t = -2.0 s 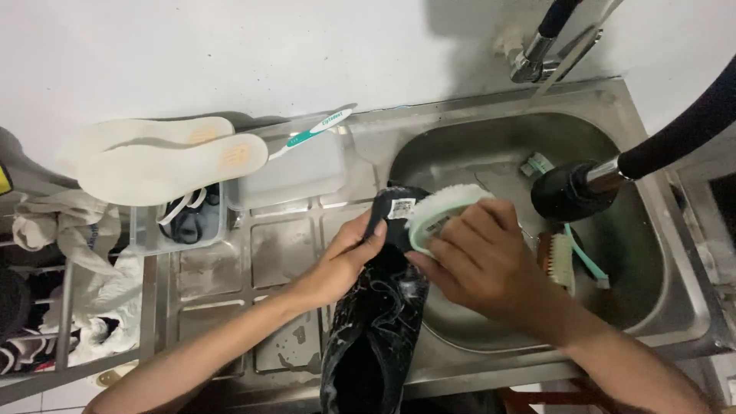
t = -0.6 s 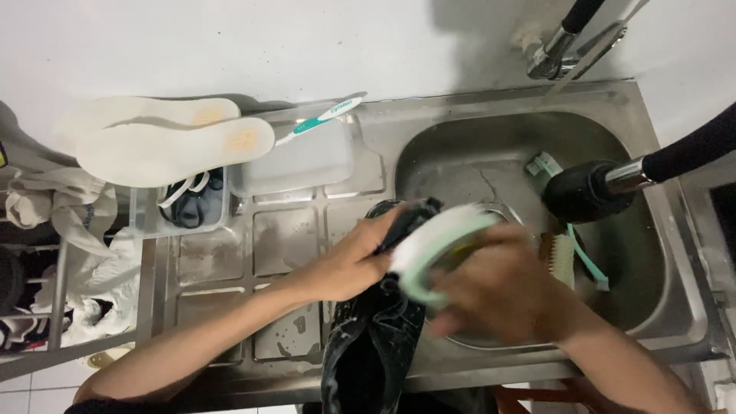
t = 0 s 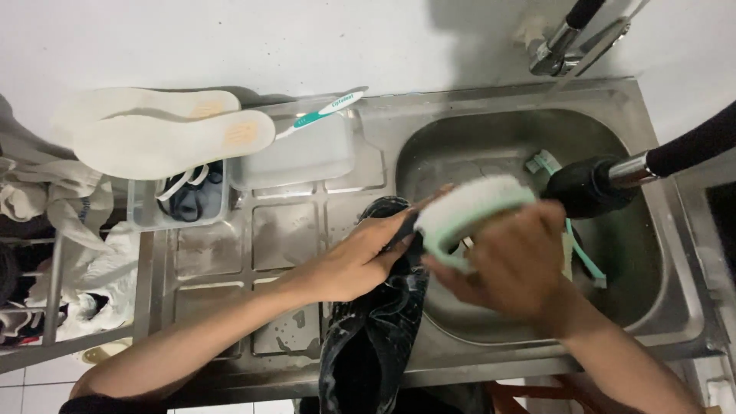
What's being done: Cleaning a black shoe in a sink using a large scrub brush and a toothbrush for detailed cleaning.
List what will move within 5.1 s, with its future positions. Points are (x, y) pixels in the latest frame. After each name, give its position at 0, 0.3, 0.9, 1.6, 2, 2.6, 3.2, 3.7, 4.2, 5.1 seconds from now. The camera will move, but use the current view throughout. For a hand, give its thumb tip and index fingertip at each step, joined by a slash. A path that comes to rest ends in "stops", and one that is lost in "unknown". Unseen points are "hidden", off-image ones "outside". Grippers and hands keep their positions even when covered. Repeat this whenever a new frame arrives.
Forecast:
black shoe: (374, 310) (373, 312) (371, 313) (377, 310) (379, 308) (369, 306) (367, 312) (367, 320) (361, 324) (361, 318)
large mint-green scrub brush with white bristles: (474, 216) (477, 207) (465, 207) (448, 236) (453, 219) (411, 224) (421, 210) (434, 214) (431, 217) (440, 219)
left hand: (414, 241)/(447, 190) (406, 241)/(440, 208) (406, 239)/(431, 197) (394, 252)/(425, 252) (393, 247)/(421, 238) (400, 204)/(407, 221) (396, 204)/(414, 221) (396, 214)/(405, 249) (397, 210)/(396, 251) (396, 206)/(410, 237)
right hand: (426, 268)/(482, 263) (430, 249)/(479, 253) (430, 236)/(473, 245) (413, 287)/(441, 291) (457, 226)/(468, 235) (391, 300)/(404, 267) (404, 222)/(442, 251) (425, 232)/(457, 260) (409, 235)/(425, 254) (430, 225)/(467, 265)

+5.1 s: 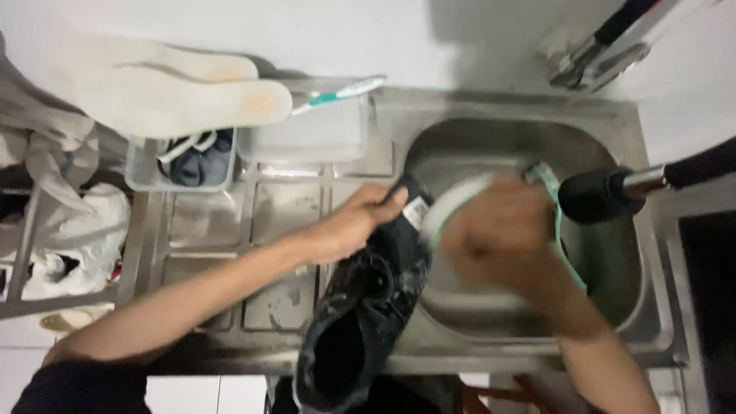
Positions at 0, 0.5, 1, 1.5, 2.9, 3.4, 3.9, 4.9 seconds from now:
black shoe: (365, 299) (362, 305) (361, 305) (359, 307) (361, 299) (397, 292) (401, 290) (400, 306)
large mint-green scrub brush with white bristles: (462, 207) (456, 207) (447, 236) (480, 200) (464, 209) (471, 204) (477, 229) (405, 219)
left hand: (412, 192)/(420, 225) (401, 178)/(430, 196) (402, 187)/(442, 197) (426, 275)/(442, 264) (416, 237)/(445, 234) (416, 193)/(436, 185) (418, 377)/(426, 298) (382, 387)/(389, 380)
right hand: (452, 211)/(483, 254) (438, 222)/(455, 243) (456, 243)/(475, 273) (480, 194)/(494, 246) (489, 215)/(494, 250) (506, 192)/(484, 226) (513, 217)/(482, 233) (375, 235)/(408, 229)

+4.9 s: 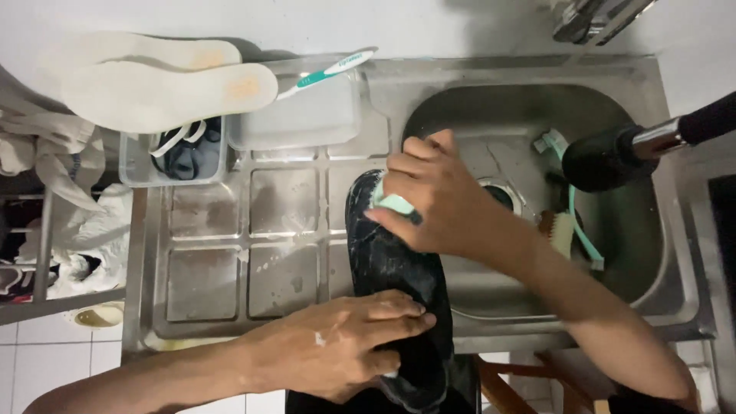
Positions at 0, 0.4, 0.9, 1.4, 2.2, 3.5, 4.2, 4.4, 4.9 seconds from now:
black shoe: (399, 285) (396, 269) (375, 240) (369, 237) (367, 237) (362, 217) (387, 214) (385, 220) (365, 214)
large mint-green scrub brush with white bristles: (398, 194) (394, 189) (407, 219) (384, 228) (387, 242) (394, 198) (359, 176) (381, 172) (399, 189)
left hand: (384, 366)/(391, 359) (387, 396)/(389, 342) (378, 312)/(337, 286) (360, 304)/(328, 201) (351, 310)/(333, 209) (352, 300)/(338, 197) (362, 307)/(369, 241) (367, 308)/(374, 247) (351, 304)/(350, 236)
right hand: (367, 214)/(401, 205) (370, 219)/(392, 201) (402, 183)/(450, 213) (379, 216)/(409, 242) (382, 245)/(389, 258) (391, 173)/(410, 222) (352, 180)/(385, 203) (377, 172)/(397, 202) (402, 223)/(409, 234)

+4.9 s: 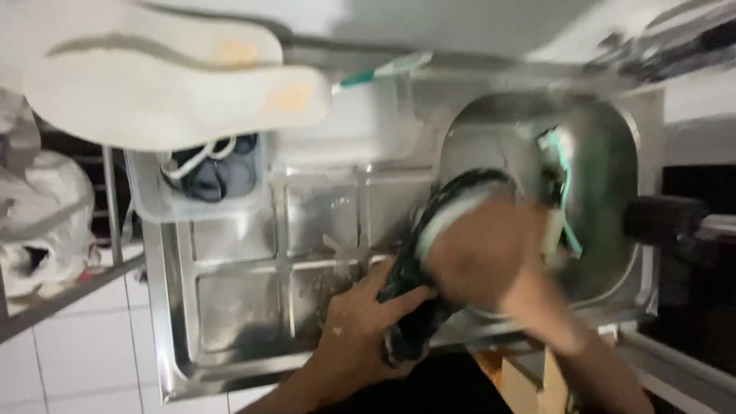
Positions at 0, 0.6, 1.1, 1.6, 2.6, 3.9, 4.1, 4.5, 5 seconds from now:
black shoe: (435, 259) (441, 264) (434, 270) (502, 256) (488, 266) (474, 272) (473, 277) (468, 294) (440, 286)
large mint-green scrub brush with white bristles: (455, 224) (463, 207) (503, 242) (531, 259) (533, 253) (496, 284) (478, 253) (517, 248) (512, 231)
left hand: (423, 345)/(431, 290) (425, 341)/(436, 293) (428, 328)/(421, 322) (471, 303)/(492, 300) (462, 345)/(456, 306) (438, 333)/(409, 318) (439, 358)/(386, 320) outside/(434, 305) (425, 341)/(427, 341)
right hand: (458, 259)/(469, 272) (464, 180)/(490, 222) (495, 228)/(531, 252) (543, 262)/(539, 279) (520, 278)/(520, 296) (479, 284)/(488, 322) (475, 270)/(488, 292) (504, 261)/(512, 298) (539, 211)/(531, 258)

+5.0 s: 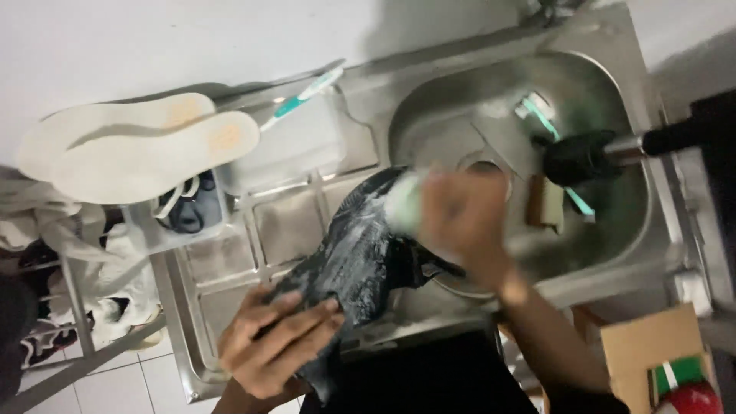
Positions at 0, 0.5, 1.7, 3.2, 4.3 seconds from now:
black shoe: (351, 265) (364, 282) (374, 290) (318, 263) (326, 260)
large mint-green scrub brush with white bristles: (414, 201) (423, 189) (424, 196) (344, 246) (357, 212)
left hand: (345, 317)/(336, 314) (356, 338)/(356, 339) (371, 338)/(371, 342) (319, 325)/(281, 265) (323, 309)/(296, 253)
right hand: (430, 177)/(444, 223) (439, 145)/(453, 189) (437, 158)/(461, 193) (325, 225)/(357, 255) (346, 187)/(392, 208)

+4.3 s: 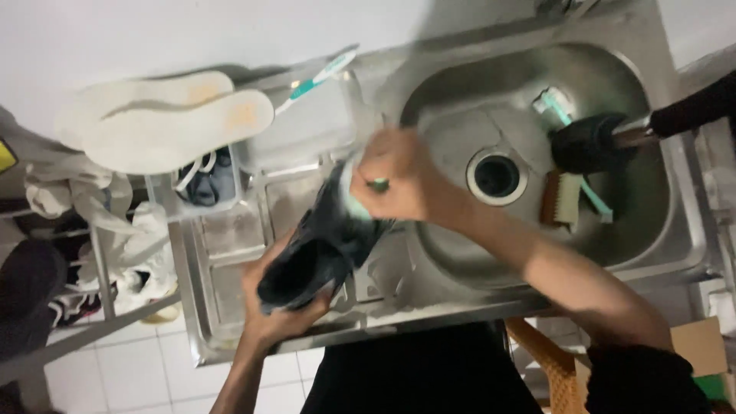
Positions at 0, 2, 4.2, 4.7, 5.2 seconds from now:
black shoe: (331, 236) (356, 225) (355, 205) (352, 205) (350, 199)
large mint-green scrub brush with white bristles: (362, 187) (416, 168) (403, 194) (421, 174) (421, 146)
left hand: (325, 282)/(302, 226) (354, 290)/(325, 226) (335, 271)/(337, 285) (326, 273)/(326, 283) (331, 270)/(329, 282)
right hand: (352, 162)/(396, 185) (414, 176)/(424, 208) (437, 188)/(448, 199) (445, 108)/(455, 145) (440, 160)/(457, 179)

